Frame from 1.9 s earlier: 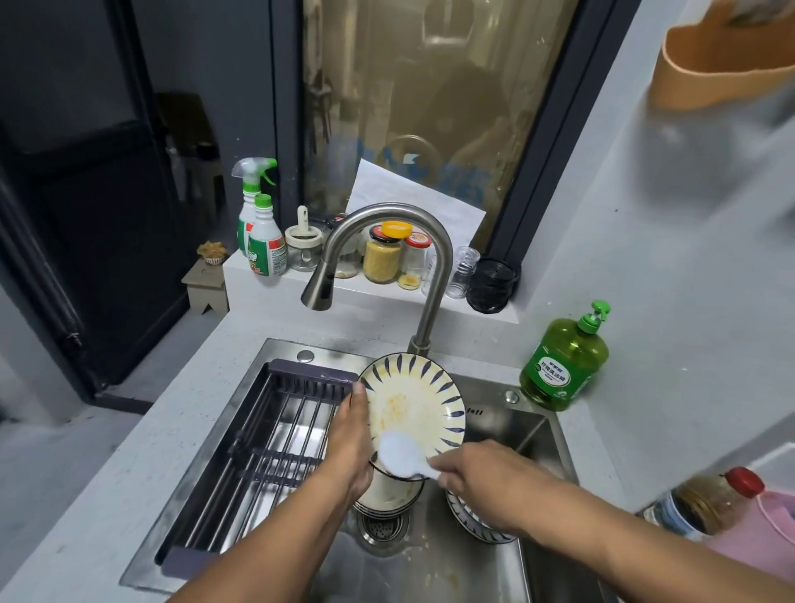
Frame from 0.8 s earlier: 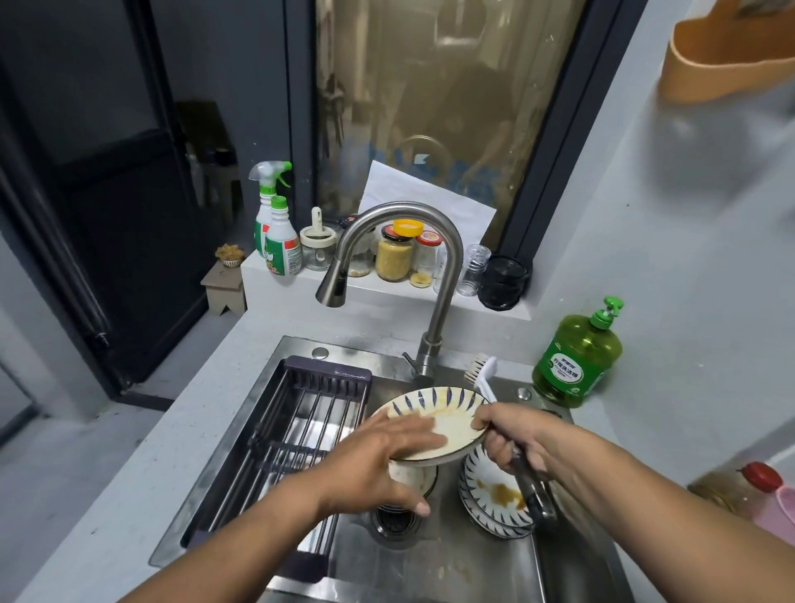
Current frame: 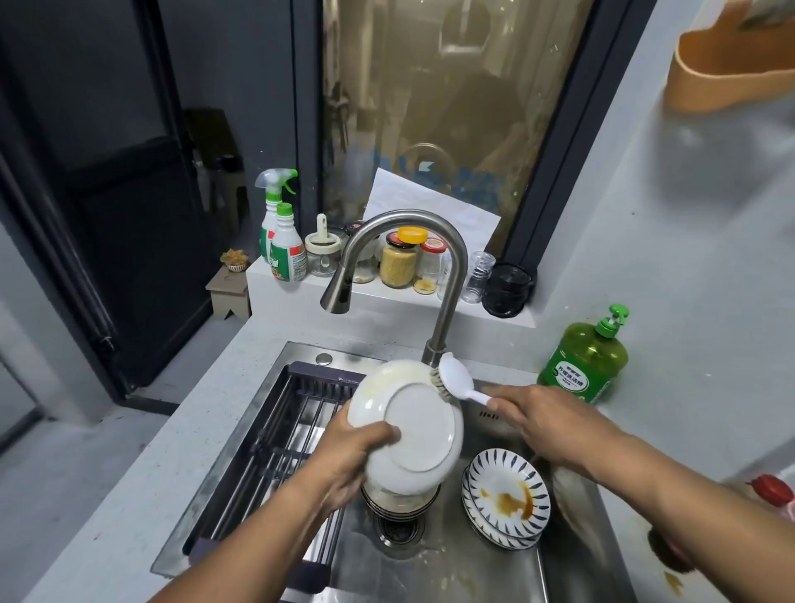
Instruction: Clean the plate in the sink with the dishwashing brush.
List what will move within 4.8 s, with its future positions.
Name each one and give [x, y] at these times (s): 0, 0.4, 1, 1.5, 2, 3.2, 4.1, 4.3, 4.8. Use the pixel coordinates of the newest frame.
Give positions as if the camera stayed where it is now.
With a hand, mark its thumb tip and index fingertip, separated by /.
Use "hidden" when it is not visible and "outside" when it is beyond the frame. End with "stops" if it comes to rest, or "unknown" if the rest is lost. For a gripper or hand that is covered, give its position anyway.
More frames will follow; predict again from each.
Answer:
white dish brush with dark handle: [476, 395] [453, 433] [457, 430] [486, 364] [440, 360] [448, 430] [431, 432] [457, 404] [450, 417]
white plate with blue-striped rim: [406, 426] [379, 407] [378, 402] [419, 396] [433, 435] [382, 399] [376, 400] [385, 400] [406, 413]
left hand: [398, 439]/[390, 401] [384, 409]/[384, 404] [375, 395]/[383, 395] [434, 421]/[433, 396] [426, 442]/[431, 408] [381, 398]/[385, 395] [378, 389]/[380, 401] [378, 386]/[382, 388] [397, 399]/[400, 393]
right hand: [487, 399]/[475, 389] [463, 438]/[451, 417] [470, 437]/[458, 415] [444, 395]/[466, 366] [451, 399]/[432, 353] [461, 437]/[445, 408] [447, 442]/[430, 409] [470, 410]/[455, 389] [457, 417]/[443, 406]

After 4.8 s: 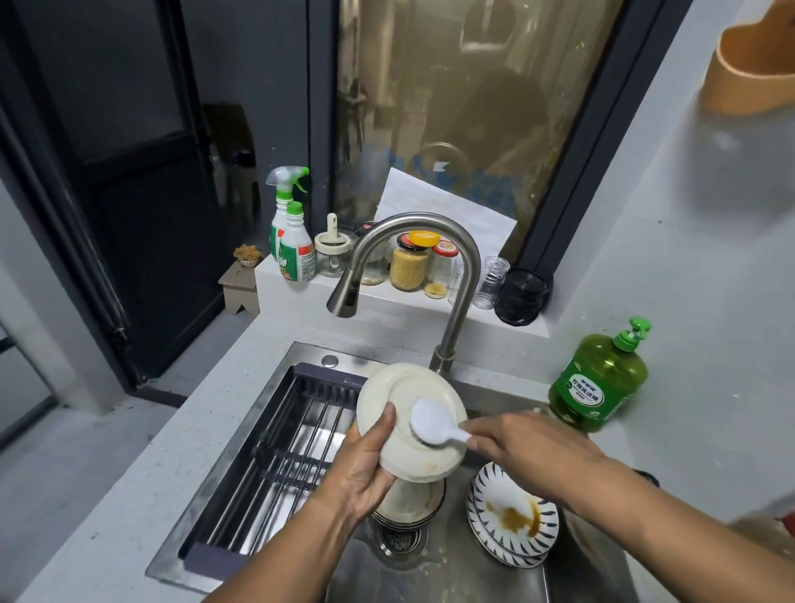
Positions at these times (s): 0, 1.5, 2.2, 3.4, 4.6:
white dish brush with dark handle: [456, 434] [506, 472] [564, 438] [633, 376] [574, 451]
white plate with blue-striped rim: [411, 421] [396, 485] [388, 496] stops
left hand: [401, 411]/[405, 403] [414, 517]/[437, 473] [513, 389]/[517, 380] [612, 324]/[659, 318] [484, 492]/[472, 487]
right hand: [463, 435]/[449, 421] [514, 485]/[508, 495] [558, 451]/[540, 453] [636, 379]/[620, 407] [575, 458]/[579, 494]

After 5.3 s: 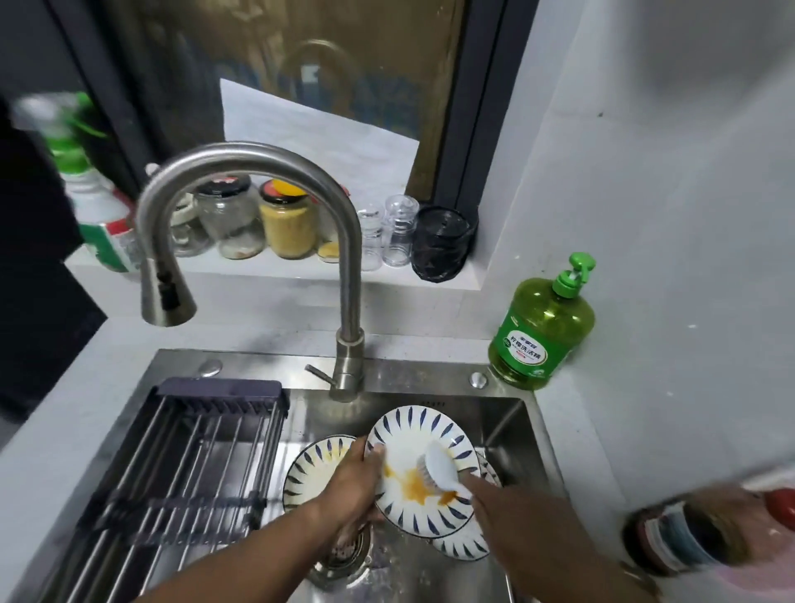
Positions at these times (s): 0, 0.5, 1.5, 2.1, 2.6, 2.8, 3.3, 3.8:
white dish brush with dark handle: [457, 486] [419, 481] [309, 546] [337, 582] [315, 544] outside [345, 515] [347, 578]
white plate with blue-striped rim: [420, 470] [364, 490] [341, 543] [316, 508] [342, 540] [339, 518] [366, 583] [341, 488]
left hand: [382, 446]/[392, 445] [314, 442]/[328, 430] [263, 467]/[302, 485] [229, 478]/[267, 464] [250, 479]/[310, 492] [256, 465]/[302, 471] [300, 495]/[341, 503] [264, 458]/[294, 446]
right hand: [469, 497]/[451, 464] [459, 496]/[420, 459] [335, 563]/[310, 511] [358, 593]/[342, 559] [336, 558]/[314, 517] outside/[329, 580] [401, 506]/[338, 477] [361, 593]/[346, 553]

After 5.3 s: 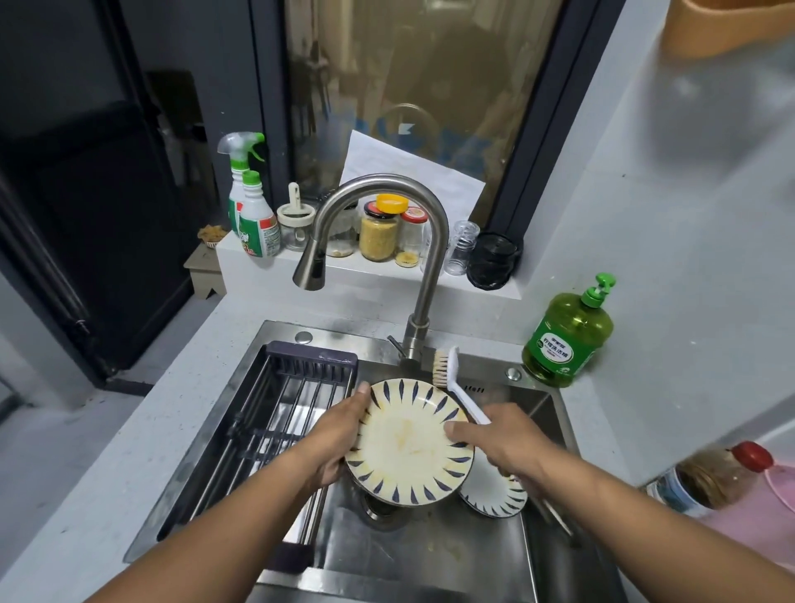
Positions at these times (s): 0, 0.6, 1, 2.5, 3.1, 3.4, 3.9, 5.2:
white dish brush with dark handle: [472, 407] [479, 402] [420, 411] [460, 399] [472, 358] [464, 350] [420, 363] [446, 421]
white plate with blue-striped rim: [409, 441] [426, 431] [386, 448] [378, 384] [392, 376] [406, 396] [397, 416] [377, 377]
left hand: [369, 382]/[388, 407] [403, 468]/[446, 436] [391, 448]/[392, 406] [373, 386]/[381, 383] [392, 388]/[400, 376] [392, 398]/[391, 373] [390, 416]/[389, 380] [375, 377]/[382, 384]
right hand: [447, 425]/[459, 434] [473, 431]/[463, 443] [428, 411]/[417, 388] [468, 405]/[453, 378] [440, 364]/[445, 359] [434, 388]/[439, 344] [426, 361]/[412, 339] [461, 430]/[441, 395]

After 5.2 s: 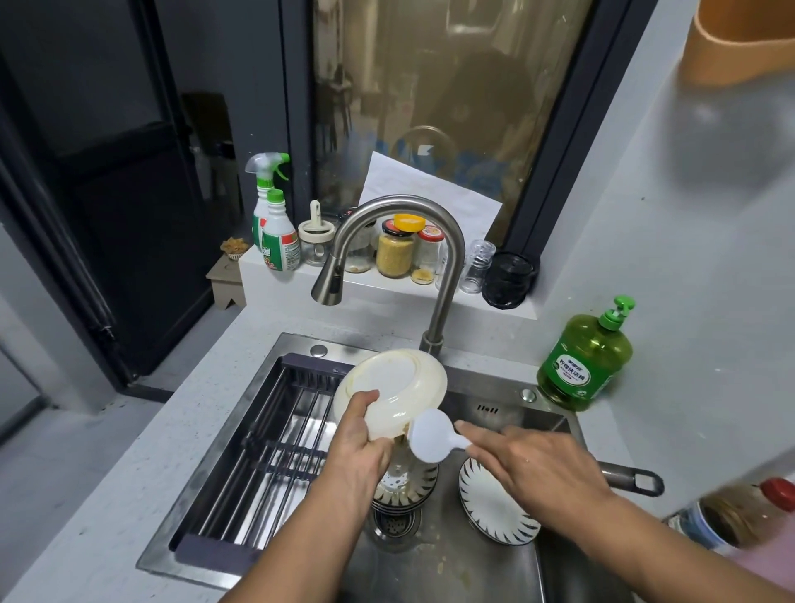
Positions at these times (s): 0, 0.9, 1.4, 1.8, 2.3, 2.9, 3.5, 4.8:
white dish brush with dark handle: [458, 441] [437, 411] [449, 398] [411, 406] [447, 388] [479, 386] [458, 364] [497, 454]
white plate with blue-striped rim: [390, 393] [410, 422] [415, 433] [420, 455] [417, 445] [417, 411] [408, 425] [407, 461]
left hand: [388, 393]/[395, 400] [401, 414]/[402, 406] [413, 452]/[405, 418] [421, 462]/[417, 431] [420, 455]/[410, 423] [409, 415]/[422, 407] [391, 413]/[390, 394] [422, 490]/[444, 469]
right hand: [473, 451]/[453, 414] [442, 409]/[435, 403] [451, 397]/[449, 395] [415, 403]/[418, 396] [447, 387]/[446, 391] [442, 406]/[453, 389] [464, 354]/[456, 359] [506, 451]/[501, 458]

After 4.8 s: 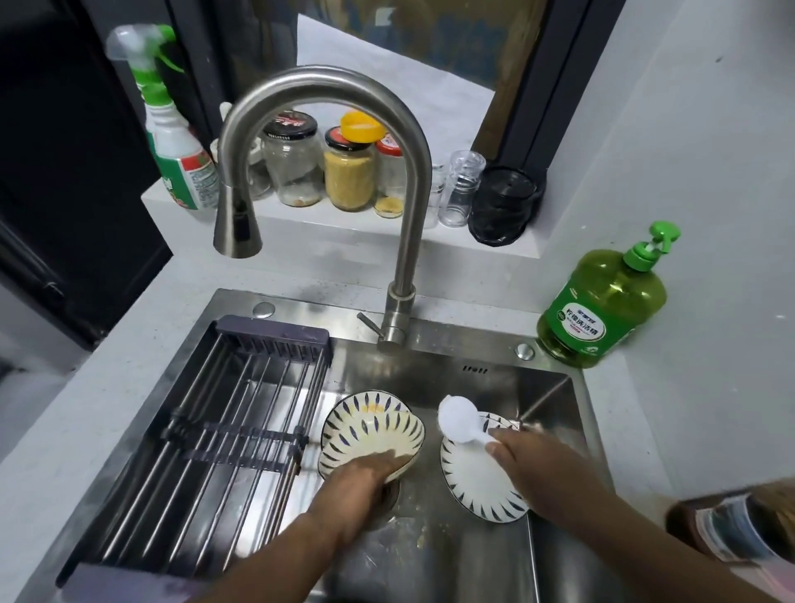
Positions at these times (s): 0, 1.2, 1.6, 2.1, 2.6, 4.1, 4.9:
white dish brush with dark handle: [482, 436] [515, 446] [527, 437] [516, 431] [475, 438] [375, 540] [336, 435]
white plate with blue-striped rim: [482, 475] [485, 465] [493, 462] [490, 450] [411, 452] [330, 437] [353, 454]
left hand: [390, 479]/[418, 452] [453, 455]/[442, 452] [453, 478]/[446, 479] [459, 450]/[468, 446] [357, 411]/[380, 421] [259, 398]/[296, 395] [277, 389]/[318, 390]
right hand: [492, 435]/[486, 439] [511, 457]/[505, 460] [531, 457]/[520, 454] [523, 439]/[513, 440] [513, 459]/[477, 429] [415, 556]/[387, 516] [375, 449]/[351, 418]

